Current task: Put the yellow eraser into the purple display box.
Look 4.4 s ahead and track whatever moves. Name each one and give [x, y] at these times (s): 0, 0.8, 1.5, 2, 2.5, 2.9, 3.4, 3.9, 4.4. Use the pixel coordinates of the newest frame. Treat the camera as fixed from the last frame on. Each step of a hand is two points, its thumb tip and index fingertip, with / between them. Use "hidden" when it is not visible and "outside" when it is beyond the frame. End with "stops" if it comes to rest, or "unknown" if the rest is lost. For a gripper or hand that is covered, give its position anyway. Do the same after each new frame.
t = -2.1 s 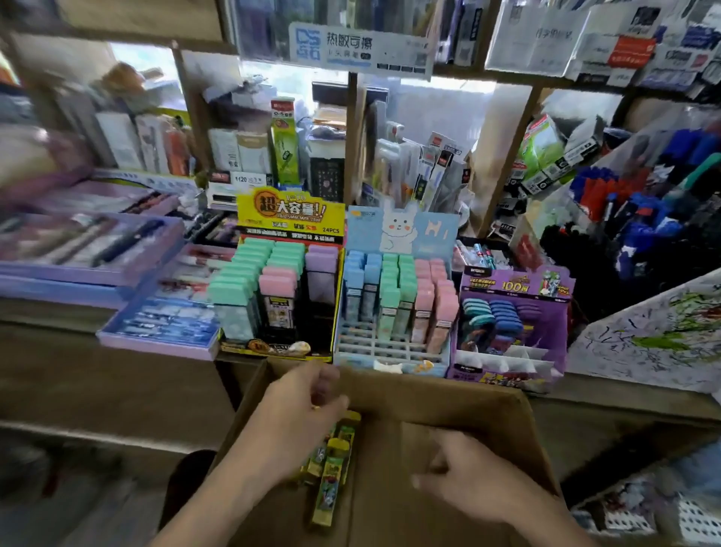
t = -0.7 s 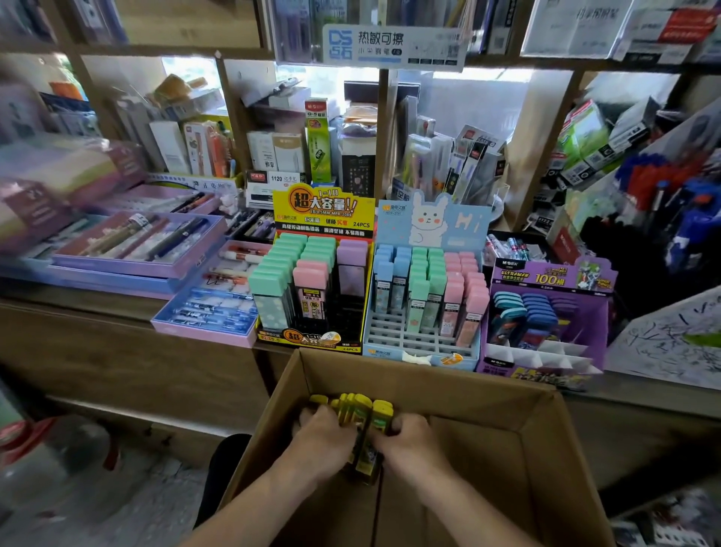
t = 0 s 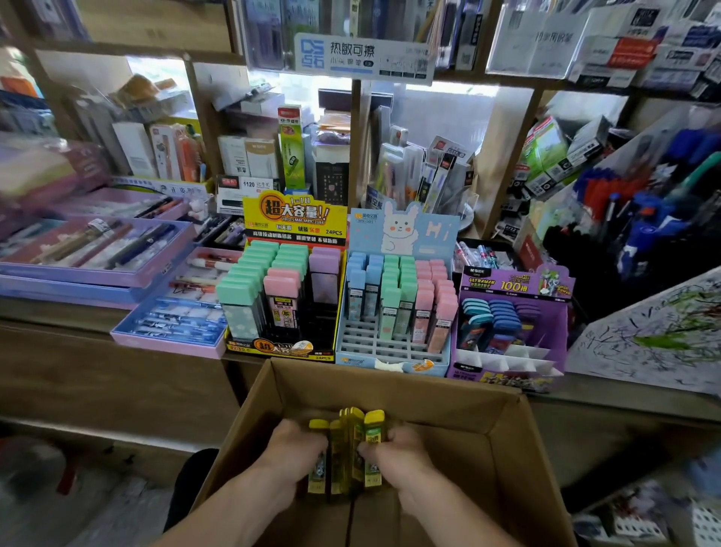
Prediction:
bunch of yellow eraser cases: [347, 451] [364, 451] [377, 443] [389, 431] [396, 428] [391, 416] [389, 415] [401, 422] [403, 426]
yellow eraser case: hidden hidden hidden hidden [428, 440] [453, 405] [557, 334] [558, 313] [548, 312]
left hand: [323, 448]/[322, 436] [353, 457]/[352, 445] [356, 416]/[370, 436] [406, 413]/[407, 415] [415, 415]/[420, 420] [413, 401]/[415, 402] [415, 416]/[418, 417] [425, 427]/[426, 425] [426, 431]/[428, 429]
right hand: [360, 444]/[366, 439] [351, 460]/[357, 445] [371, 445]/[364, 436] [392, 426]/[374, 420] [416, 422]/[420, 415] [452, 401]/[456, 378] [584, 313]/[571, 310] [577, 305]/[569, 292] [568, 298]/[564, 286]

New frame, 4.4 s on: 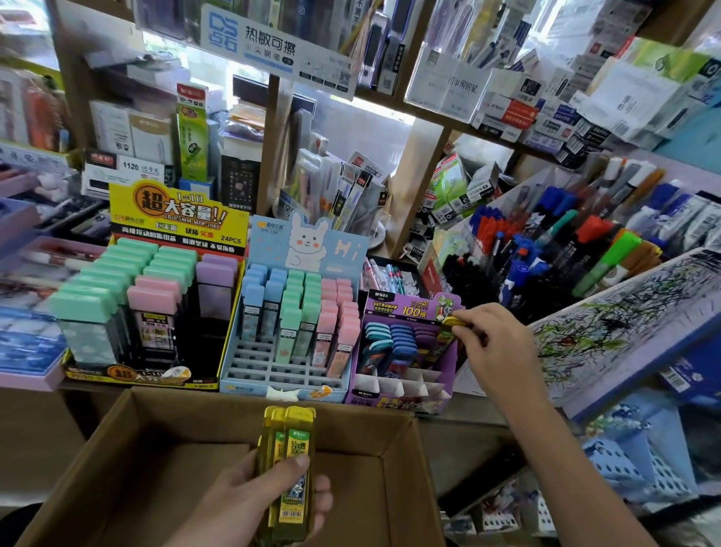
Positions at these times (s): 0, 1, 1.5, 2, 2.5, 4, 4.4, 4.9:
yellow eraser case: hidden hidden [311, 480] [454, 370] [448, 342] [435, 354] [435, 354] hidden
yellow eraser case: hidden hidden hidden hidden hidden [302, 472] [311, 480] [440, 370]
left hand: [315, 474]/[318, 467] [320, 477]/[318, 469] [304, 447]/[314, 456] [307, 468]/[305, 468] [310, 477]/[310, 479] [326, 492]/[330, 479] unknown
right hand: [459, 326]/[457, 314] [362, 396]/[361, 398] [319, 428]/[328, 421] [466, 350]/[466, 343] [463, 334]/[459, 321] [302, 432]/[320, 434] [317, 428]/[324, 432] [456, 354]/[457, 349]

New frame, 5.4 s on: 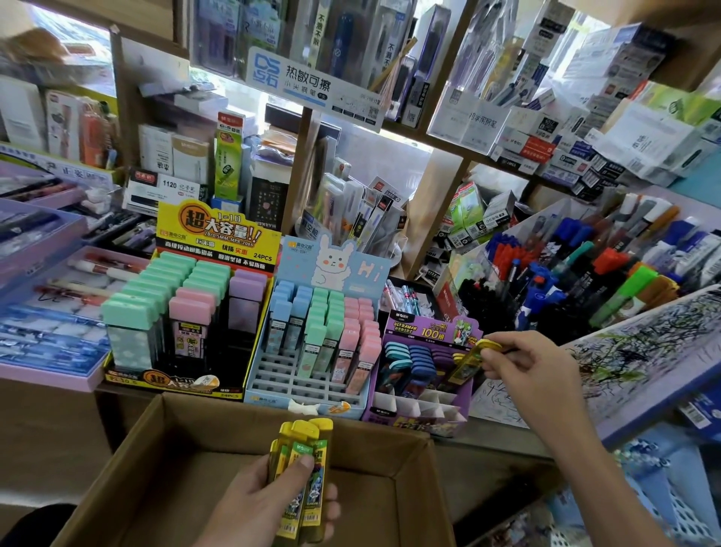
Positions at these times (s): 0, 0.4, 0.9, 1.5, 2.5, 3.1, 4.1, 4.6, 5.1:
bunch of yellow eraser cases: [301, 479] [301, 479] [304, 478] [296, 470] [296, 474] [298, 477] [308, 478] [295, 473] [286, 485]
yellow eraser case: [471, 363] [455, 377] [455, 377] [455, 377] hidden hidden hidden hidden hidden
yellow eraser case: hidden hidden hidden [316, 488] [452, 389] [461, 381] [459, 383] [459, 383] hidden
yellow eraser case: hidden hidden hidden hidden [309, 474] [311, 476] [327, 476] [332, 480] [428, 418]
left hand: [317, 466]/[324, 472] [317, 466]/[324, 473] [324, 472]/[327, 471] [334, 488]/[336, 453] [314, 469]/[320, 470] [317, 476]/[321, 472] [332, 482]/[336, 468] [337, 482]/[343, 468] [309, 458]/[324, 484]
right hand: [485, 353]/[484, 341] [470, 371]/[468, 366] [461, 375]/[462, 369] [325, 443]/[331, 448] [476, 377]/[473, 369] [481, 374]/[474, 360] [393, 411]/[386, 405] [339, 444]/[342, 421] [442, 403]/[437, 389]

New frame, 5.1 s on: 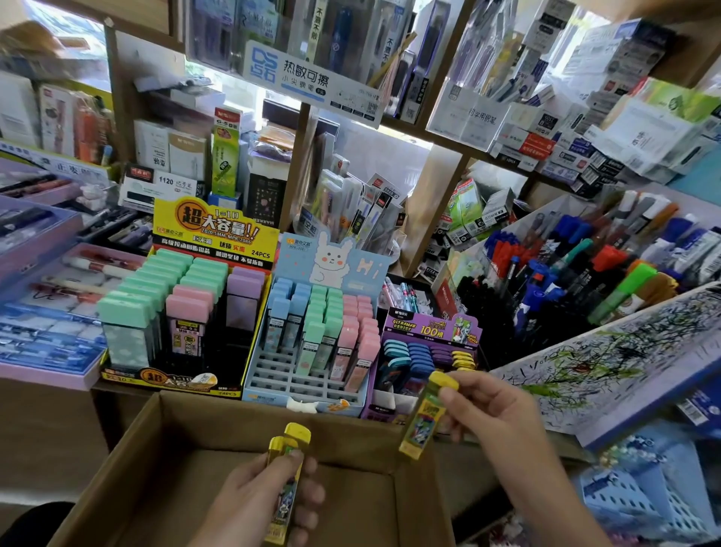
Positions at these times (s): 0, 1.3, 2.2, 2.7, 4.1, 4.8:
yellow eraser case: [427, 416] [456, 385] [458, 387] hidden hidden hidden
yellow eraser case: [288, 479] [297, 476] [314, 484] [453, 401] [462, 387] [462, 387]
yellow eraser case: [274, 462] [279, 488] [286, 482] [281, 499] [291, 494] [379, 405]
left hand: [308, 456]/[323, 482] [315, 465]/[327, 472] [329, 470]/[337, 479] [303, 450]/[321, 480] [307, 463]/[320, 465] [388, 395]/[388, 389]
right hand: [441, 401]/[436, 387] [470, 382]/[474, 366] [333, 437]/[336, 431] [477, 388]/[474, 374] [428, 431]/[426, 423] [350, 497]/[358, 491]

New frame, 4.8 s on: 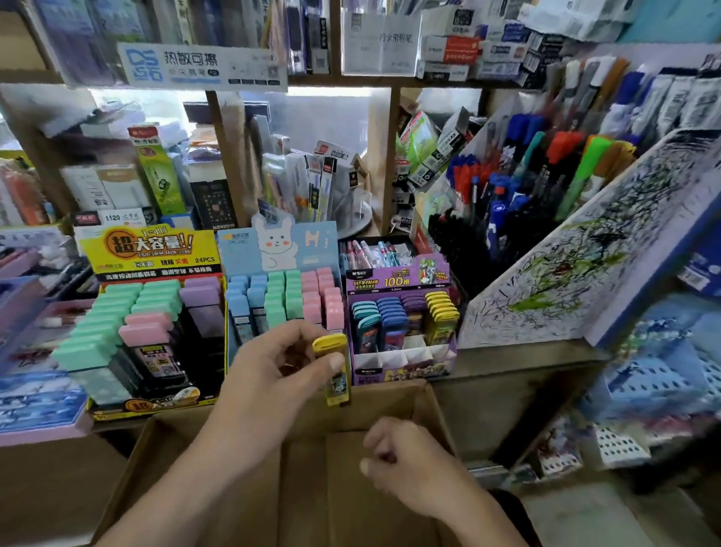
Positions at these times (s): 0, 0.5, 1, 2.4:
yellow eraser case: [335, 370] [445, 322] [448, 321] [450, 338]
left hand: [342, 358]/[341, 352] [438, 307]/[435, 307] [442, 303]/[443, 292] [433, 314]/[430, 311]

